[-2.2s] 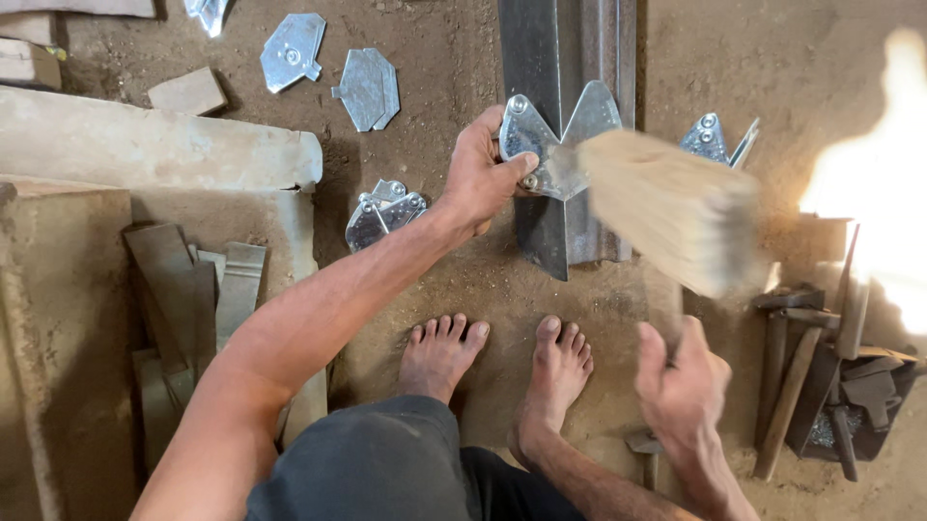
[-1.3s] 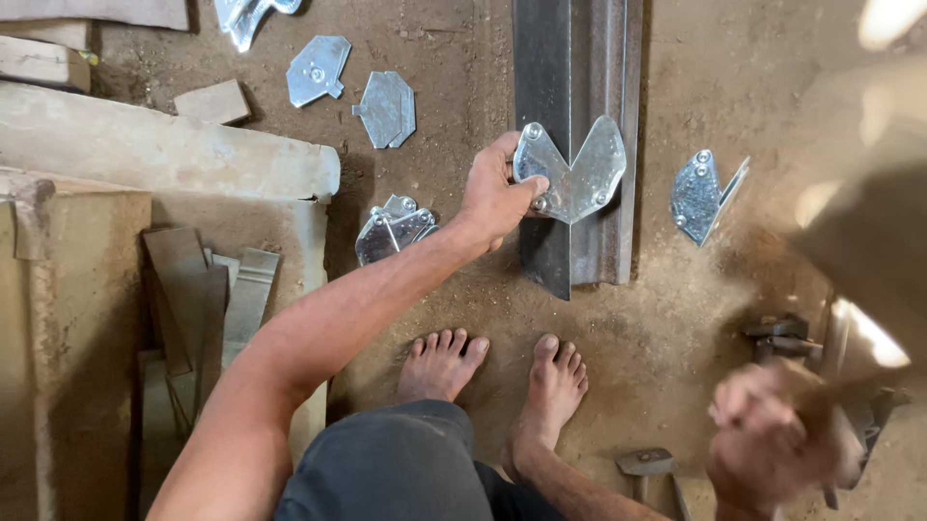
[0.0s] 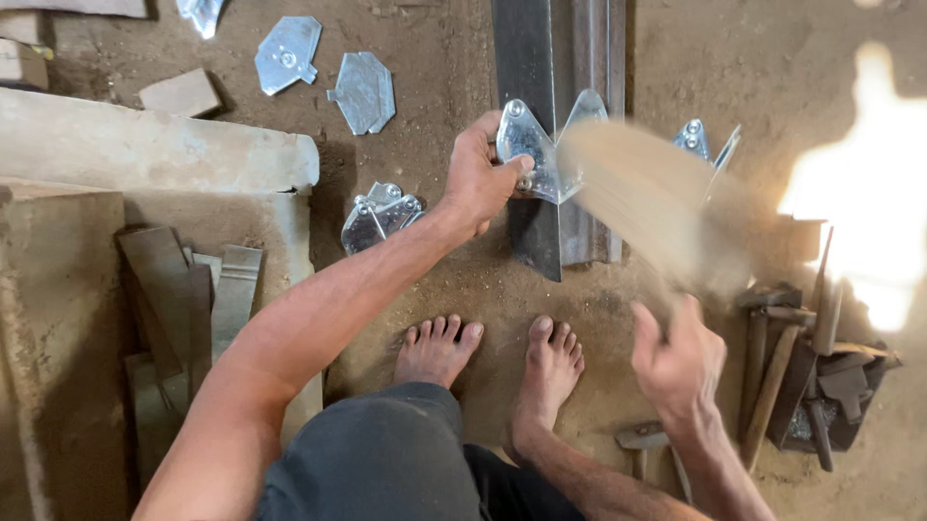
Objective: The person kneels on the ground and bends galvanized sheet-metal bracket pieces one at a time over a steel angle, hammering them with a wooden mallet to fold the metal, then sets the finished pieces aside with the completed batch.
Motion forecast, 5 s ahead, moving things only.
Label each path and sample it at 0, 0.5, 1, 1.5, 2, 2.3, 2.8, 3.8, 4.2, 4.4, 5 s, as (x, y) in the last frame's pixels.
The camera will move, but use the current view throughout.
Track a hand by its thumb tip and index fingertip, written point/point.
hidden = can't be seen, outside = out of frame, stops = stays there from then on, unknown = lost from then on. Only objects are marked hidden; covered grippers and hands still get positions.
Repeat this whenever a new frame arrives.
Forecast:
wooden mallet: (652, 210) (781, 216) (790, 297) (785, 160) (837, 330) (867, 361) (645, 194) (739, 253) (673, 231) (633, 218) (825, 352)
V-notched metal bracket: (545, 156) (556, 153) (558, 153) (549, 155) (548, 157) (549, 156) (543, 153) (557, 189) (556, 200) (541, 203) (556, 199)
left hand: (530, 156)/(527, 124) (533, 160)/(522, 118) (540, 164)/(528, 140) (542, 170)/(528, 146) (543, 167)/(529, 144) (544, 169)/(531, 144) (546, 171)/(534, 142) (570, 186)/(553, 135) (548, 176)/(537, 165) stops
right hand: (663, 331)/(672, 332) (688, 317)/(672, 326) (717, 313)/(680, 311) (700, 274)/(667, 292) (772, 301)/(713, 303) (841, 363)/(779, 357) (653, 281)/(652, 307) (659, 340)/(641, 357) (802, 406)/(790, 391) (700, 328)/(688, 326) (757, 341)/(709, 325)

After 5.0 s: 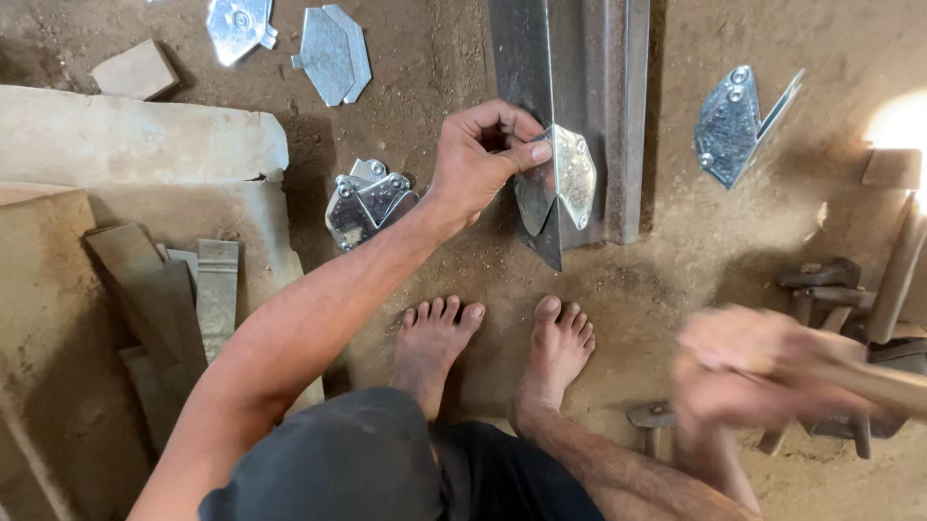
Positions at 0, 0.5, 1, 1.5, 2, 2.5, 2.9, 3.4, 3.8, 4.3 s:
wooden mallet: (869, 382) (806, 122) (741, 286) (637, 293) stops
V-notched metal bracket: (558, 177) (554, 176) (538, 194) (662, 327) (565, 333) (568, 316) (726, 252) (761, 145) (764, 146) (772, 148)
left hand: (545, 148)/(537, 139) (544, 147)/(536, 136) (555, 155)/(540, 111) (569, 354)/(570, 253) (561, 328)/(553, 248) (565, 306)/(543, 248) (463, 263)/(444, 213) (385, 245)/(340, 175) (385, 245)/(336, 177) (373, 237)/(341, 194)
right hand: (782, 364)/(726, 338) (672, 275)/(666, 274) (685, 363)/(717, 362) (615, 338)/(623, 259) (533, 332)/(546, 284) (543, 300)/(575, 284) (662, 243)/(717, 201) (716, 163)/(786, 110) (714, 156)/(784, 116) (721, 152)/(774, 117)

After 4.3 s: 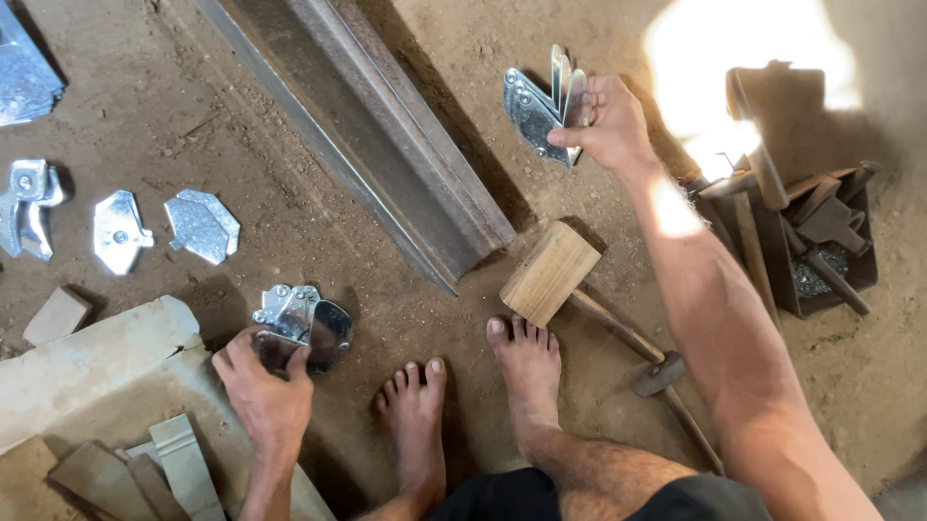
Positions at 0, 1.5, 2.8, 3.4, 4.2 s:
wooden mallet: (555, 278) (555, 278) (492, 196) (582, 186) (743, 306)
V-notched metal bracket: (550, 116) (363, 196) stops
V-notched metal bracket: (306, 340) (404, 192) (397, 165) (408, 174) (412, 173)
left hand: (305, 349)/(257, 328) (367, 221)/(350, 196) (363, 204)/(351, 181) (369, 201)/(349, 173) (373, 199)/(355, 174)
right hand: (545, 134)/(568, 88) (558, 285)/(569, 259) (545, 304)/(561, 290) (562, 303)/(578, 299) (649, 321)/(623, 289)

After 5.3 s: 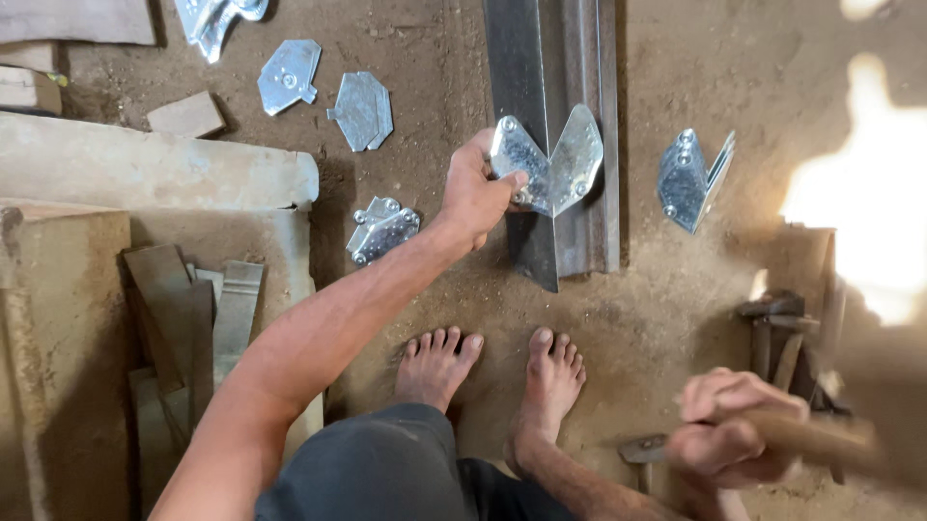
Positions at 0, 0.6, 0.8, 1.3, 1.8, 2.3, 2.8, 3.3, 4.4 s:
wooden mallet: (869, 405) (776, 225) (710, 224) (771, 160) (701, 193) (783, 134) (851, 389) (681, 204) (854, 441)
V-notched metal bracket: (549, 169) (549, 168) (548, 167) (550, 168) (543, 169) (540, 168) (541, 168) (540, 166) (549, 212)
left hand: (527, 173)/(523, 143) (525, 173)/(514, 138) (534, 181)/(504, 139) (537, 181)/(523, 156) (535, 187)/(521, 165) (536, 185)/(524, 160) (537, 186)/(525, 162) (538, 187)/(525, 159) (536, 189)/(531, 180)
right hand: (724, 406)/(716, 377) (670, 332)/(667, 340) (669, 345)/(663, 351) (674, 303)/(663, 315) (659, 280)/(632, 306) (700, 294)/(693, 312) (807, 389)/(758, 369) (665, 314)/(650, 332) (809, 410)/(765, 410)

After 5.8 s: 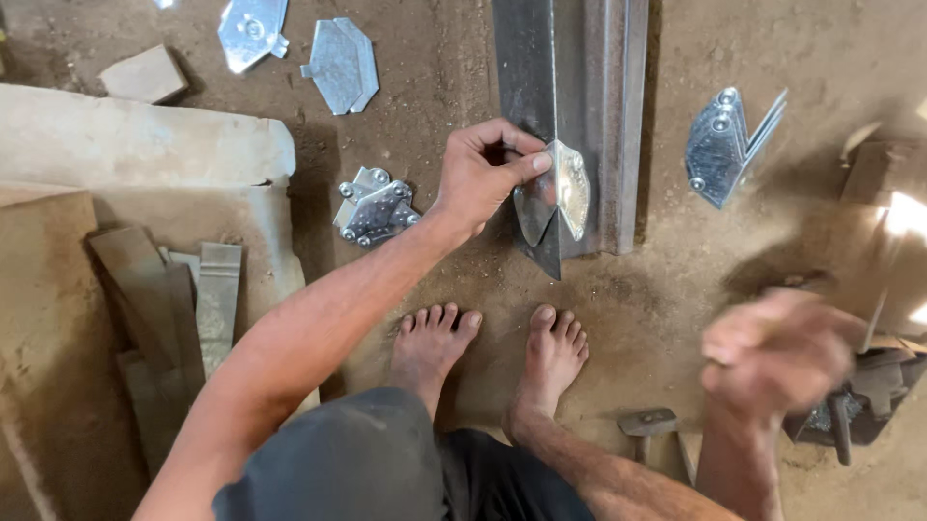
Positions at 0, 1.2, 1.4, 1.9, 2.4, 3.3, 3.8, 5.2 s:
wooden mallet: (884, 232) (627, 294) stops
V-notched metal bracket: (553, 192) (582, 334) (580, 335) (586, 338) (804, 193) (794, 185) (802, 187) (737, 173)
diamond-shaped metal plate: (378, 211) (378, 211) (378, 211) (378, 211) (378, 211) (378, 211) (378, 211) (397, 214)
left hand: (544, 158)/(538, 154) (540, 338)/(534, 236) (547, 328)/(540, 251) (556, 322)/(543, 254) (493, 351)/(503, 301) (485, 337)/(491, 295) (479, 325)/(487, 285) (376, 206)/(391, 178)
right hand: (729, 310)/(704, 303) (532, 343)/(547, 288) (524, 331)/(546, 303) (535, 313)/(557, 297) (703, 190)/(755, 155) (701, 179)/(764, 139) (708, 173)/(766, 146) (679, 281)/(706, 275)

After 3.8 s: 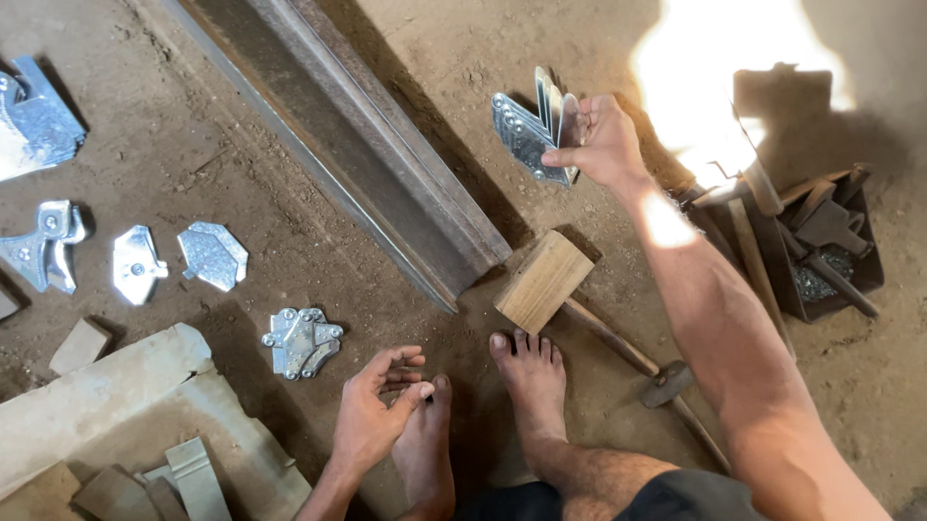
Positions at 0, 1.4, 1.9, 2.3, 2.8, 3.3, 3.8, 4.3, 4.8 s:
wooden mallet: (547, 287) (547, 287) (547, 287) (547, 287) (547, 287) (574, 275) (531, 188) (569, 173) (641, 219)
V-notched metal bracket: (540, 142) (451, 173) stops
diamond-shaped metal plate: (298, 344) (315, 337) (447, 317) (430, 287) (408, 248) (386, 213) stops
left hand: (427, 388)/(418, 350) (297, 339)/(296, 311) (414, 317)/(401, 321) unknown
right hand: (540, 155)/(569, 108) (573, 250)/(588, 232) (461, 319)/(444, 255) (399, 284)/(365, 244) (502, 308)/(513, 243) (622, 354)/(638, 339) (570, 313)/(577, 303) (552, 318)/(561, 306) (548, 322)/(556, 319)

